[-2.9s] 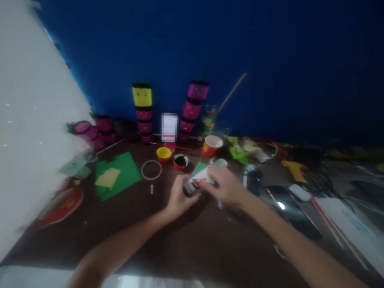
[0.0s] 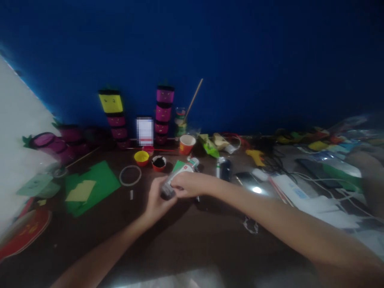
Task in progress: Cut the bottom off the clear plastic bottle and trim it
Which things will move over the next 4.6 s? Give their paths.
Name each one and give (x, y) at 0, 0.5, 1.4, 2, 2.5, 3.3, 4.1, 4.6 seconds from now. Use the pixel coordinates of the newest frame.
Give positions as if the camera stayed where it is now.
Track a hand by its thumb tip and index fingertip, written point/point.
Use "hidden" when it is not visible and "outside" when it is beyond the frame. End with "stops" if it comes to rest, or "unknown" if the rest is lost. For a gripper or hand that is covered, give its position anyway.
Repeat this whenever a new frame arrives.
clear plastic bottle: (179, 177) (178, 175) (176, 178) (177, 177) (177, 177) (178, 177) (178, 177) (159, 177)
bottle label strip: (181, 172) (179, 171) (175, 178) (180, 172) (180, 172) (181, 173) (179, 175) (173, 182)
left hand: (174, 195)/(168, 178) (176, 194)/(168, 179) (174, 194)/(165, 180) (173, 196)/(166, 181) (174, 195)/(167, 181) (174, 195)/(166, 178) (176, 194)/(167, 174) (159, 167)/(150, 143)
right hand: (178, 191)/(180, 194) (174, 189)/(176, 189) (171, 191)/(176, 185) (172, 187)/(174, 190) (172, 185)/(175, 188) (169, 188)/(173, 191) (187, 167)/(185, 170) (174, 177)/(163, 164)

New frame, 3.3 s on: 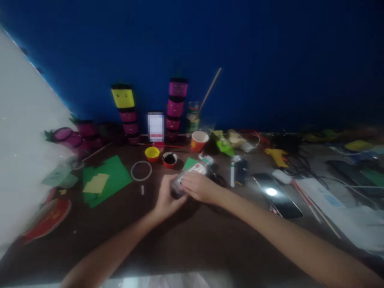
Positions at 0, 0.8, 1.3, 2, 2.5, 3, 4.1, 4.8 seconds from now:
clear plastic bottle: (191, 176) (191, 176) (173, 176) (168, 197) (170, 183) (166, 180) (177, 183) (179, 188)
bottle label strip: (193, 171) (192, 174) (187, 181) (177, 194) (176, 179) hidden hidden hidden
left hand: (186, 194)/(178, 176) (188, 193)/(179, 172) (173, 166)/(164, 139) (168, 163)/(171, 151) (166, 170)/(165, 146) (175, 222)/(158, 156) (186, 196)/(176, 166) (187, 203)/(175, 172)
right hand: (181, 186)/(184, 190) (202, 166)/(199, 169) (188, 176)/(178, 162) (177, 170)/(181, 175) (187, 175)/(188, 172) (177, 196)/(189, 186) (191, 177)/(198, 192) (186, 202)/(197, 192)

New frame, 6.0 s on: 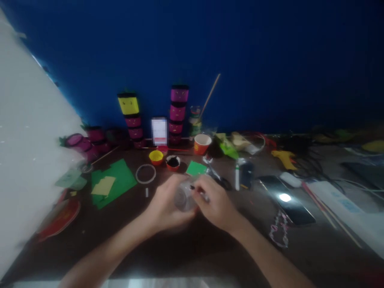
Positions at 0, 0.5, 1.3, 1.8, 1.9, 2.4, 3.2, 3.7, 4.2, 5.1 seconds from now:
clear plastic bottle: (185, 194) (188, 191) (191, 184) (189, 181) (188, 181) (188, 179) (188, 181) (187, 181) (189, 180) (191, 178)
bottle label strip: hidden hidden (197, 182) (195, 173) (195, 173) (195, 171) (196, 170) (194, 170) (196, 171) (201, 170)
left hand: (192, 206)/(190, 179) (194, 204)/(192, 177) (194, 204)/(185, 173) (190, 199)/(185, 171) (190, 200)/(184, 172) (190, 194)/(184, 170) (191, 198)/(187, 171) (189, 195)/(186, 172) (192, 196)/(185, 173) (194, 194)/(186, 172)
right hand: (193, 189)/(197, 199) (196, 186)/(202, 199) (201, 192)/(208, 190) (191, 188)/(194, 195) (192, 189)/(195, 199) (192, 182)/(196, 195) (193, 180)/(196, 193) (194, 176)/(195, 186) (193, 179)/(196, 189) (204, 164)/(204, 172)

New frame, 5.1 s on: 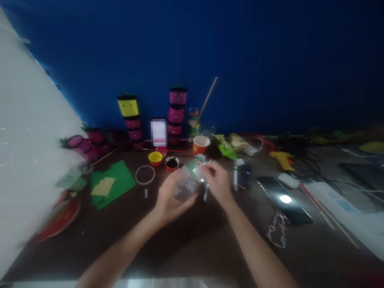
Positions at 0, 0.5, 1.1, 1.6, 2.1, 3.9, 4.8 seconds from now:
clear plastic bottle: (190, 179) (190, 180) (165, 177) (171, 179) (173, 177) (181, 187) (181, 184)
black utility knife: (244, 174) (244, 174) (244, 174) (244, 174) (244, 174) (244, 174) (236, 180)
bottle label strip: (199, 171) (205, 163) (266, 161) (248, 157) (239, 158) stops
left hand: (193, 195)/(184, 173) (193, 196)/(184, 174) (161, 195)/(145, 174) (153, 184)/(150, 173) (147, 175)/(157, 174) (168, 203)/(164, 183) (166, 198)/(161, 178)
right hand: (202, 165)/(203, 172) (210, 154)/(211, 160) (278, 155)/(275, 159) (249, 159)/(249, 162) (243, 153)/(242, 153) (217, 197)/(217, 198) (242, 190)/(237, 188)

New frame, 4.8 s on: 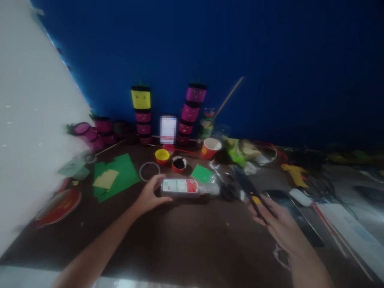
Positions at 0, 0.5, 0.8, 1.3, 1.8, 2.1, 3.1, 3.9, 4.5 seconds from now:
clear plastic bottle: (187, 187) (184, 190) (184, 191) (185, 189) (186, 189) (186, 191) (182, 194) stops
black utility knife: (250, 192) (194, 187) (190, 185) (194, 185) (248, 197) (263, 188) (240, 191) stops
right hand: (254, 203)/(248, 200) (201, 191)/(191, 182) (196, 189)/(186, 181) (202, 190)/(191, 182) (250, 202)/(241, 193) (268, 195)/(266, 188) (183, 191)/(177, 185) (169, 187)/(164, 188) (169, 186)/(163, 188)

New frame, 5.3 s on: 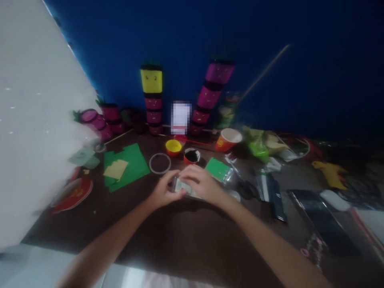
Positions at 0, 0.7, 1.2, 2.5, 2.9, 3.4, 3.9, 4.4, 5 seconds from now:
clear plastic bottle: (197, 190) (198, 191) (198, 191) (201, 192) (202, 194) stops
right hand: (182, 179)/(179, 182) (180, 177)/(178, 178) (181, 181)/(176, 179) (177, 176)/(178, 180) (178, 175)/(181, 181) (178, 176)/(179, 181) (182, 177)/(184, 182) (183, 179)/(185, 182) (219, 191)/(223, 199)

